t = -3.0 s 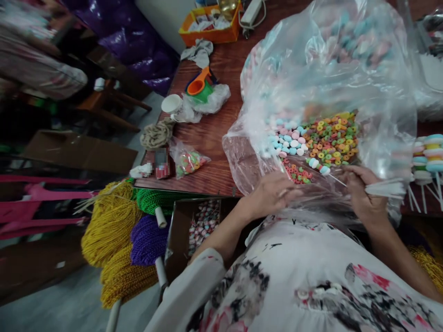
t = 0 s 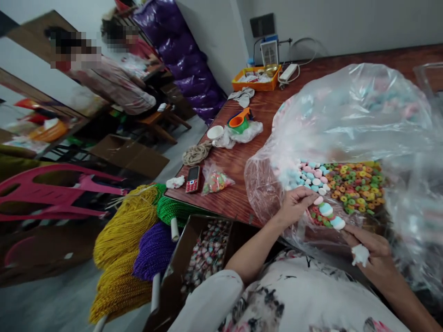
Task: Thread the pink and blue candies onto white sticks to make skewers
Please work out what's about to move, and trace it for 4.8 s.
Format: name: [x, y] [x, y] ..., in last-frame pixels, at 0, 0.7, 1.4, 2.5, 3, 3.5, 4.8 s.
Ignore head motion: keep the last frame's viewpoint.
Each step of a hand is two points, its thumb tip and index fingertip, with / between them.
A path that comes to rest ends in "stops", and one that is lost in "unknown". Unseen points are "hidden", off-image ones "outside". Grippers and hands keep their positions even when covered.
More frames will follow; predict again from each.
bundle of white sticks: [360, 255] [368, 239] [365, 242] [434, 257] [415, 235] [399, 217] [370, 216]
pastel candy skewer: [332, 217] [349, 210] [343, 210] [424, 211] hidden hidden hidden
pink candy: [318, 200] [339, 194] [331, 197] [418, 199] hidden hidden hidden
pale pink candy: hidden hidden [330, 191] [411, 188] hidden hidden hidden
left hand: [322, 198]/[321, 201] [321, 192]/[326, 183] [335, 194]/[331, 189] [352, 197]/[347, 178] [311, 185]/[314, 186] [319, 180]/[319, 179] [311, 172]/[314, 173]
right hand: [345, 237]/[339, 228] [363, 234]/[352, 224] [354, 229]/[346, 225] [436, 242]/[422, 232] unknown

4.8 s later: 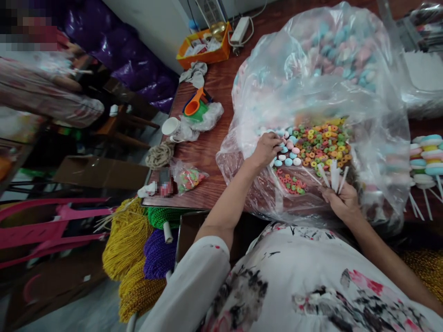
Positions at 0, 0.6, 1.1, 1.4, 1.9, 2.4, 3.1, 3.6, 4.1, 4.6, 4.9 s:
bundle of white sticks: [335, 178] [337, 178] [315, 171] [316, 167] [307, 174] [309, 174] [328, 178] [348, 172] [336, 181] [327, 191] [333, 196]
candy skewer with yellow rings: [313, 177] [315, 175] [302, 170] [302, 166] [293, 172] [298, 174] [317, 182] [332, 172] [319, 178] [314, 183] [317, 187]
blue and white candy: hidden hidden [283, 154] [280, 157] [278, 159] [284, 161] [317, 181] [333, 174] [322, 181] [319, 187] [323, 192]
left hand: [280, 147]/[283, 148] [284, 149]/[290, 146] [288, 157]/[288, 152] [282, 158]/[280, 151] [280, 159]/[279, 152] [288, 167]/[285, 158] [312, 184]/[321, 179] [311, 168]/[310, 168] [309, 171]/[301, 164] [306, 176]/[303, 174] [310, 183]/[304, 181]
right hand: [322, 189]/[322, 190] [323, 186]/[322, 186] [314, 182]/[308, 176] [315, 180]/[311, 176] [306, 185]/[303, 183] [308, 185]/[303, 183] [322, 190]/[318, 189] [337, 185]/[335, 185] [329, 192]/[329, 194] [334, 201]/[327, 200] [339, 204]/[334, 206]

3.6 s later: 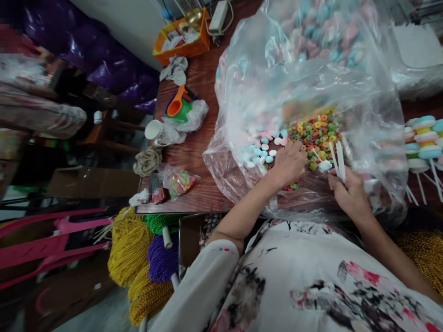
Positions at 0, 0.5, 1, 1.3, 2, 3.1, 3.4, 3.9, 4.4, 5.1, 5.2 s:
bundle of white sticks: [339, 163] [327, 174] [319, 185] [325, 189] [327, 188] [340, 173] [337, 175] [331, 180] [327, 185] [321, 187] [319, 187]
candy skewer with yellow rings: [323, 164] [310, 173] [306, 177] [309, 182] [308, 187] [322, 175] [321, 176] [317, 181] [311, 184] [304, 186] [303, 185]
blue and white candy: [325, 166] [314, 175] [311, 181] [315, 186] [311, 187] [325, 178] [324, 179] [320, 183] [316, 187] [308, 189] [305, 188]
pink and blue candy: hidden hidden hidden hidden hidden hidden hidden [284, 165] [288, 171] [294, 171] [294, 171]
left hand: [302, 162]/[302, 161] [298, 167]/[290, 159] [296, 172]/[292, 170] [299, 179]/[294, 177] [302, 184]/[302, 182] [294, 178]/[300, 176] [287, 163]/[286, 156] [287, 167]/[287, 156] [296, 178]/[292, 166] [292, 177]/[297, 171] [291, 176]/[297, 171]
right hand: [329, 177]/[327, 178] [321, 186]/[321, 188] [326, 194]/[319, 194] [332, 197]/[326, 200] [319, 200]/[316, 200] [329, 187]/[330, 193] [328, 188]/[329, 193] [325, 190]/[326, 195] [321, 195]/[321, 199] [313, 200]/[309, 199] [311, 198]/[309, 201]

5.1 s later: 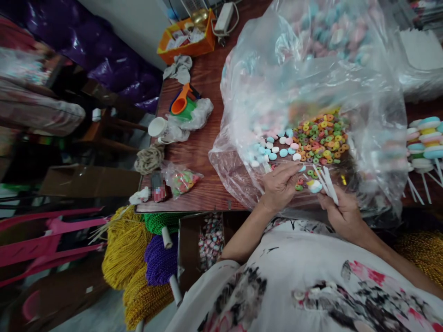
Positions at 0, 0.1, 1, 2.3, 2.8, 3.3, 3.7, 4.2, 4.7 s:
bundle of white sticks: [328, 184] [327, 184] [343, 183] [378, 165] [363, 167] [350, 176] [339, 184] [334, 179] [342, 183]
candy skewer with yellow rings: [312, 184] [311, 182] [309, 178] [349, 160] [341, 166] [330, 174] [320, 180] stops
blue and white candy: [315, 186] [313, 186] [315, 185] [351, 167] [343, 171] [334, 178] [326, 185] stops
pink and blue candy: [302, 168] [302, 168] [298, 165] [348, 154] [338, 159] [325, 168] [315, 176] stops
left hand: [300, 174]/[306, 168] [299, 173]/[306, 168] [303, 173]/[301, 158] [313, 169]/[316, 168] [313, 173]/[316, 175] [319, 172]/[319, 171] [307, 172]/[301, 166] [307, 175]/[310, 171] [311, 172]/[312, 169]
right hand: [320, 197]/[316, 197] [319, 196]/[317, 198] [319, 193]/[318, 199] [349, 174]/[352, 186] [345, 178]/[345, 186] unknown

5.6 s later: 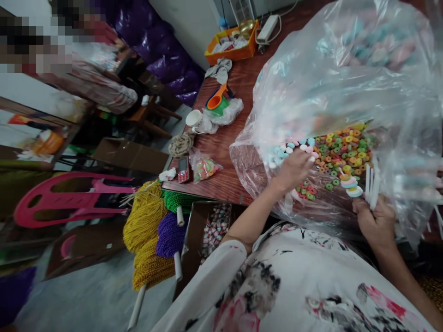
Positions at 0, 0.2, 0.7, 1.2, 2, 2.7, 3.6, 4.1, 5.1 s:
bundle of white sticks: [372, 184] [373, 186] [370, 185] [350, 188] [349, 189] [346, 190] [346, 193] [352, 195] outside
candy skewer with yellow rings: [351, 185] [351, 186] [350, 185] [330, 185] [330, 187] [326, 188] [323, 187] [325, 188] outside
blue and white candy: [354, 192] [355, 192] [354, 191] [336, 191] [335, 193] [330, 194] [326, 196] [329, 195] outside
pink and blue candy: [349, 183] [349, 182] [348, 182] [327, 182] [327, 184] [324, 185] [321, 185] [323, 185] outside
whitish round candy: hidden hidden hidden [313, 165] [313, 167] [312, 169] [314, 173] [318, 173] outside
left hand: [310, 160]/[312, 159] [295, 155]/[297, 157] [292, 156]/[297, 155] [315, 170]/[313, 160] [315, 172]/[313, 163] [318, 176]/[312, 166] [315, 180]/[317, 176] [312, 180]/[316, 168] [319, 163]/[319, 148]
right hand: [356, 199]/[356, 208] [356, 200]/[357, 209] [355, 200]/[355, 208] [340, 200]/[338, 203] [338, 202]/[337, 205] [334, 203]/[333, 211] [329, 203]/[329, 216] [331, 205]/[327, 209] outside

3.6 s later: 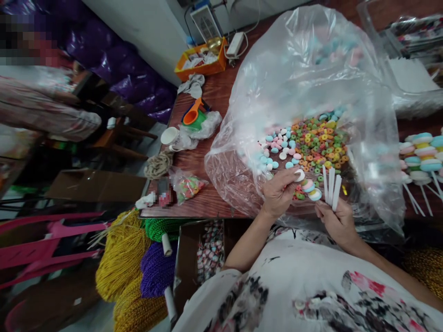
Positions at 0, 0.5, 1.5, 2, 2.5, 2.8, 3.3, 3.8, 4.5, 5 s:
bundle of white sticks: [332, 188] [336, 190] outside outside [356, 184] [354, 176] [349, 180] [345, 184] [325, 196] [325, 196]
candy skewer with yellow rings: [309, 187] [312, 187] outside hidden hidden hidden hidden hidden hidden hidden
blue and white candy: [314, 195] [316, 193] outside hidden hidden hidden hidden hidden hidden hidden
pink and blue candy: [308, 185] [310, 185] outside hidden hidden hidden hidden hidden hidden hidden
whitish round candy: [299, 175] [302, 174] outside hidden hidden hidden hidden hidden hidden hidden
left hand: [301, 182]/[302, 177] [298, 182]/[299, 170] [301, 165]/[299, 151] [292, 179]/[295, 173] [290, 178]/[294, 178] [269, 172]/[274, 169] [282, 160]/[282, 162] [288, 163]/[289, 162] [295, 178]/[289, 167] [296, 180]/[298, 176]
right hand: [318, 201]/[321, 214] [320, 202]/[318, 208] outside outside [334, 187]/[329, 183] [341, 187]/[333, 188] unknown

